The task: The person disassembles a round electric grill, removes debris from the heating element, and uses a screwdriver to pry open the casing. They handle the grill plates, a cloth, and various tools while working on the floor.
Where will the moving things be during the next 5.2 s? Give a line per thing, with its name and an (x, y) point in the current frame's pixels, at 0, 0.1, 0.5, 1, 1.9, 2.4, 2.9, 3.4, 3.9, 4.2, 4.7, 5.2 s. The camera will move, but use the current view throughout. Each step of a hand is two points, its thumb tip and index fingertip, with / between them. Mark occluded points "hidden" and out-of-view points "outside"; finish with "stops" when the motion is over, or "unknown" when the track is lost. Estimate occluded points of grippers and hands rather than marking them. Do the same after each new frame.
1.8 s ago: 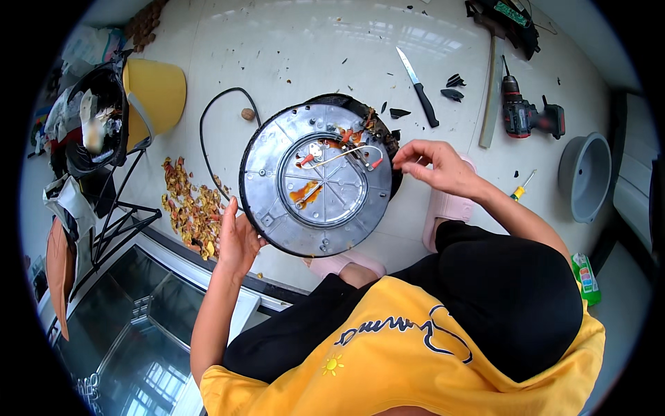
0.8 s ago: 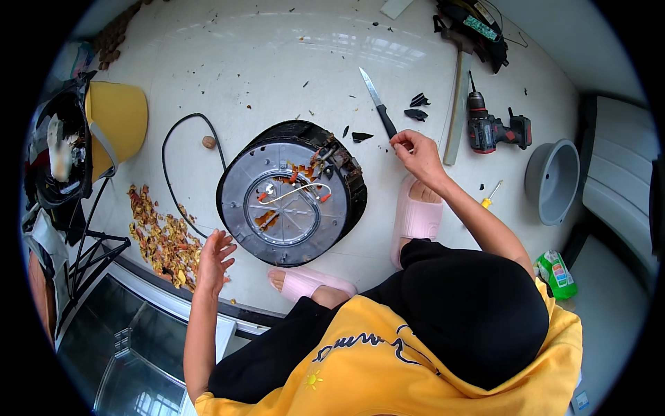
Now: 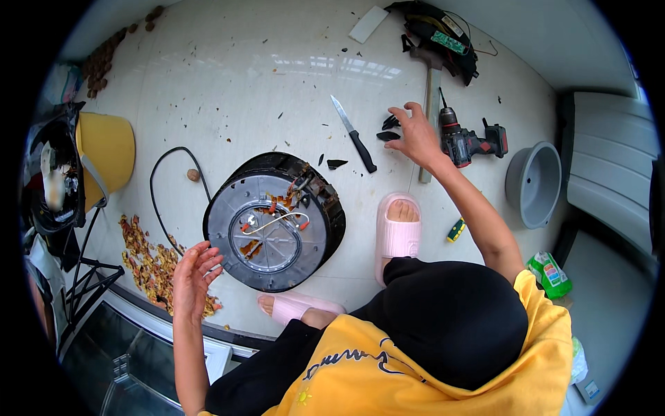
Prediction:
bunch of black plastic shards: (390, 129) (386, 129) (385, 119) (338, 150) (306, 148) (303, 136) (310, 113) hidden hidden hidden hidden hidden
black panel with green circuit board: (448, 44) (448, 44) (448, 44) (451, 44) (532, 64) (495, 79) stops
curved black plastic cover: (441, 21) (441, 21) (441, 21) (441, 21) (441, 21) (441, 21) outside (142, 127) (52, 185) (51, 167) (57, 173) (57, 173)
left hand: (193, 249)/(207, 244) (197, 245)/(209, 242) (325, 139)/(338, 143) (322, 129)/(340, 129) (283, 128)/(301, 123) (279, 116)/(300, 109) (286, 91)/(309, 87) (140, 132)/(147, 119) (52, 185)/(51, 189) (60, 181)/(54, 184) (120, 226)/(117, 218) (225, 272)/(242, 263)
right hand: (396, 134)/(396, 109) (390, 141)/(387, 118) (382, 128)/(385, 117) (461, 55)/(473, 42) (541, 75)/(545, 79) (463, 75)/(479, 56) (481, 37)/(482, 24) (218, 130)/(225, 103) (298, 172)/(298, 160) (335, 157)/(334, 146) (351, 163)/(352, 155) (351, 160)/(349, 167)

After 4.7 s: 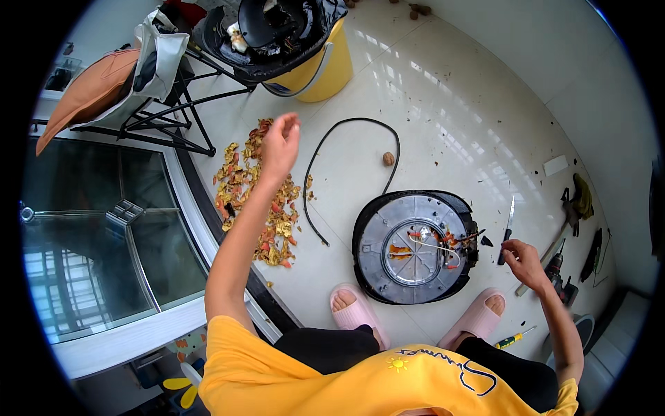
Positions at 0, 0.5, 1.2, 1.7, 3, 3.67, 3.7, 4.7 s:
round black electric grill: (414, 248) (414, 248) (410, 244) (432, 216) stops
left hand: (296, 127)/(295, 118) (335, 247)/(345, 252) (333, 234)/(346, 248) (359, 207)/(367, 223) (361, 224)/(367, 232) (365, 224)/(370, 232) (364, 224)/(370, 232) (354, 217)/(356, 220)
right hand: (507, 249)/(506, 245) (494, 246)/(483, 249) (480, 249)/(471, 252) (500, 220)/(492, 221) (493, 220)/(495, 210) (494, 246)/(494, 240) (493, 247)/(494, 242) (553, 307)/(563, 287)

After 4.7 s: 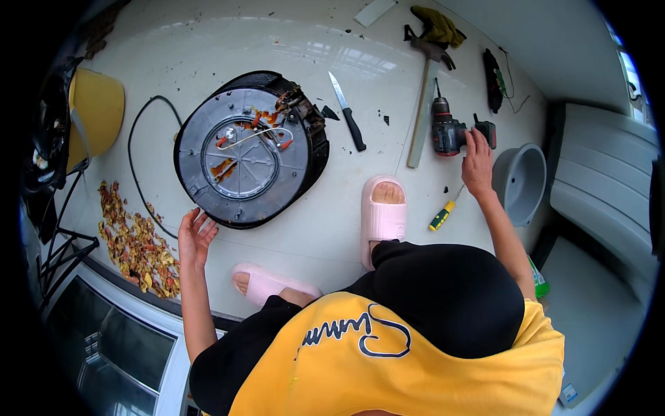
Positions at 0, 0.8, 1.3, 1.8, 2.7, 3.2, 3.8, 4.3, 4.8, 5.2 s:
round black electric grill: (249, 151) (249, 151) (249, 151) (249, 151) (243, 147) (239, 148) (235, 131) (243, 125) (240, 86) (279, 58)
left hand: (189, 212)/(200, 209) (185, 254)/(213, 234) (189, 228)/(196, 224) (194, 206)/(214, 203) (207, 206)/(212, 189) (217, 213)/(220, 186) (206, 164)/(214, 151) (211, 157)/(216, 152) (190, 116)/(200, 101) (225, 72)/(225, 64)
right hand: (472, 157)/(469, 131) (366, 134)/(358, 121) (346, 133)/(338, 128) (336, 166)/(330, 159) (261, 221)/(227, 188) (242, 209)/(196, 182) (232, 183)/(177, 160) (247, 173)/(227, 99) (244, 99)/(260, 39) (313, 10)/outside

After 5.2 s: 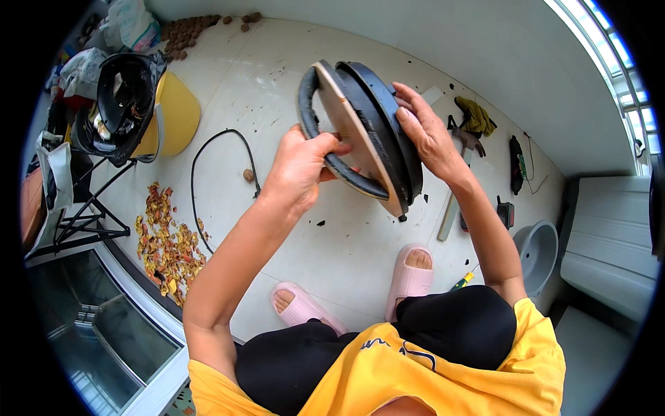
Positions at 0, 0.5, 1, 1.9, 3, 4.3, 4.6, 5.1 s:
round black electric grill: (364, 135) (317, 172) (304, 192) (304, 192) (288, 190) (371, 127) (368, 130) (320, 165)
left hand: (336, 139)/(334, 131) (246, 197)/(252, 187) (240, 217)/(252, 212) (232, 210)/(245, 204) (247, 200)/(260, 194) (306, 92)/(326, 97) (302, 96)/(319, 99) (230, 168)/(247, 167)
right hand: (402, 111)/(398, 90) (445, 88)/(441, 81) (464, 88)/(453, 93) (465, 109)/(454, 110) (296, 217)/(287, 181) (384, 107)/(387, 92) (378, 108)/(382, 92) (431, 179)/(428, 178)

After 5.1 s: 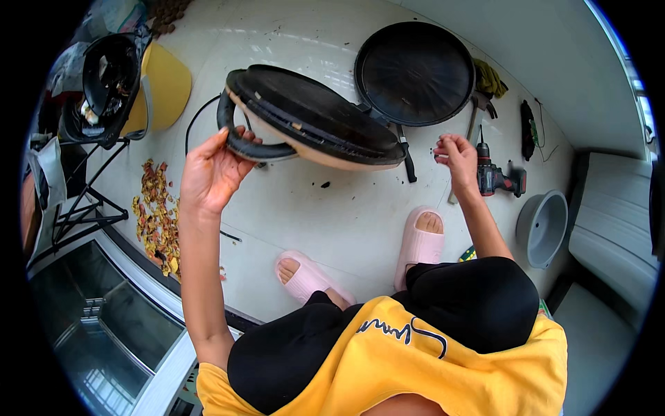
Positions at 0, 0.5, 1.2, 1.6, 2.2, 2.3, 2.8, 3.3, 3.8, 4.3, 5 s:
round black electric grill: (322, 118) (320, 138) (366, 126) (307, 157) (302, 190) (302, 188) (304, 180) (309, 184) stops
white folded tissue: hidden hidden (434, 57) (434, 57) (434, 57) (434, 57) (434, 57) (430, 60) (379, 124) (338, 151) hidden
left hand: (221, 129)/(239, 126) (224, 150)/(242, 142) (190, 169)/(210, 153) (207, 227)/(215, 211) (234, 233)/(258, 223) (231, 233)/(261, 224) (232, 225)/(264, 223) (210, 221)/(227, 217) (252, 180)/(258, 174) (260, 174)/(267, 168) (254, 172)/(239, 161)
right hand: (444, 137)/(439, 136) (459, 97)/(450, 96) (385, 142)/(394, 102) (349, 177)/(337, 156) (339, 242)/(324, 236) (341, 240)/(325, 233) (378, 172)/(368, 162) (436, 66)/(428, 58) (375, 114)/(371, 101) (338, 143)/(335, 138) (341, 147)/(335, 146)

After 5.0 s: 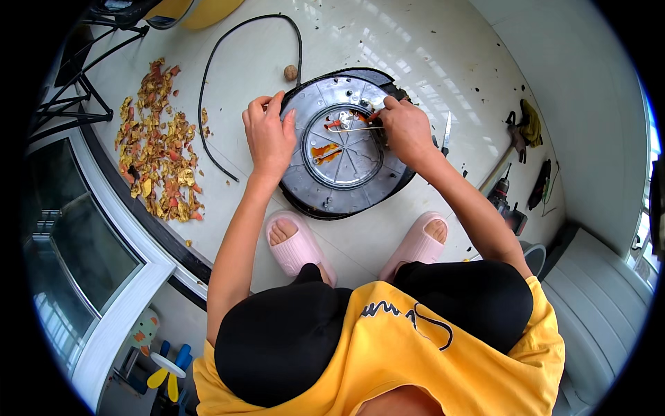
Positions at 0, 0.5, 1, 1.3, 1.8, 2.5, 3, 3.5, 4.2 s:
white folded tissue: hidden hidden hidden (414, 138) (402, 153) (369, 167) (298, 172) (309, 157) (316, 159)
left hand: (293, 112)/(280, 94) (305, 111)/(293, 95) (307, 110)/(295, 98) (307, 109)/(294, 97) (376, 152)/(378, 145) (357, 152)/(368, 155) (299, 176)/(299, 168) (295, 162)/(304, 153) (301, 166)/(308, 164)
right hand: (394, 127)/(388, 122) (400, 141)/(397, 136) (408, 136)/(395, 131) (411, 122)/(405, 118) (405, 128)/(395, 128) (399, 160)/(387, 156) (373, 189)/(365, 177) (364, 192)/(356, 174) (351, 199)/(348, 176)

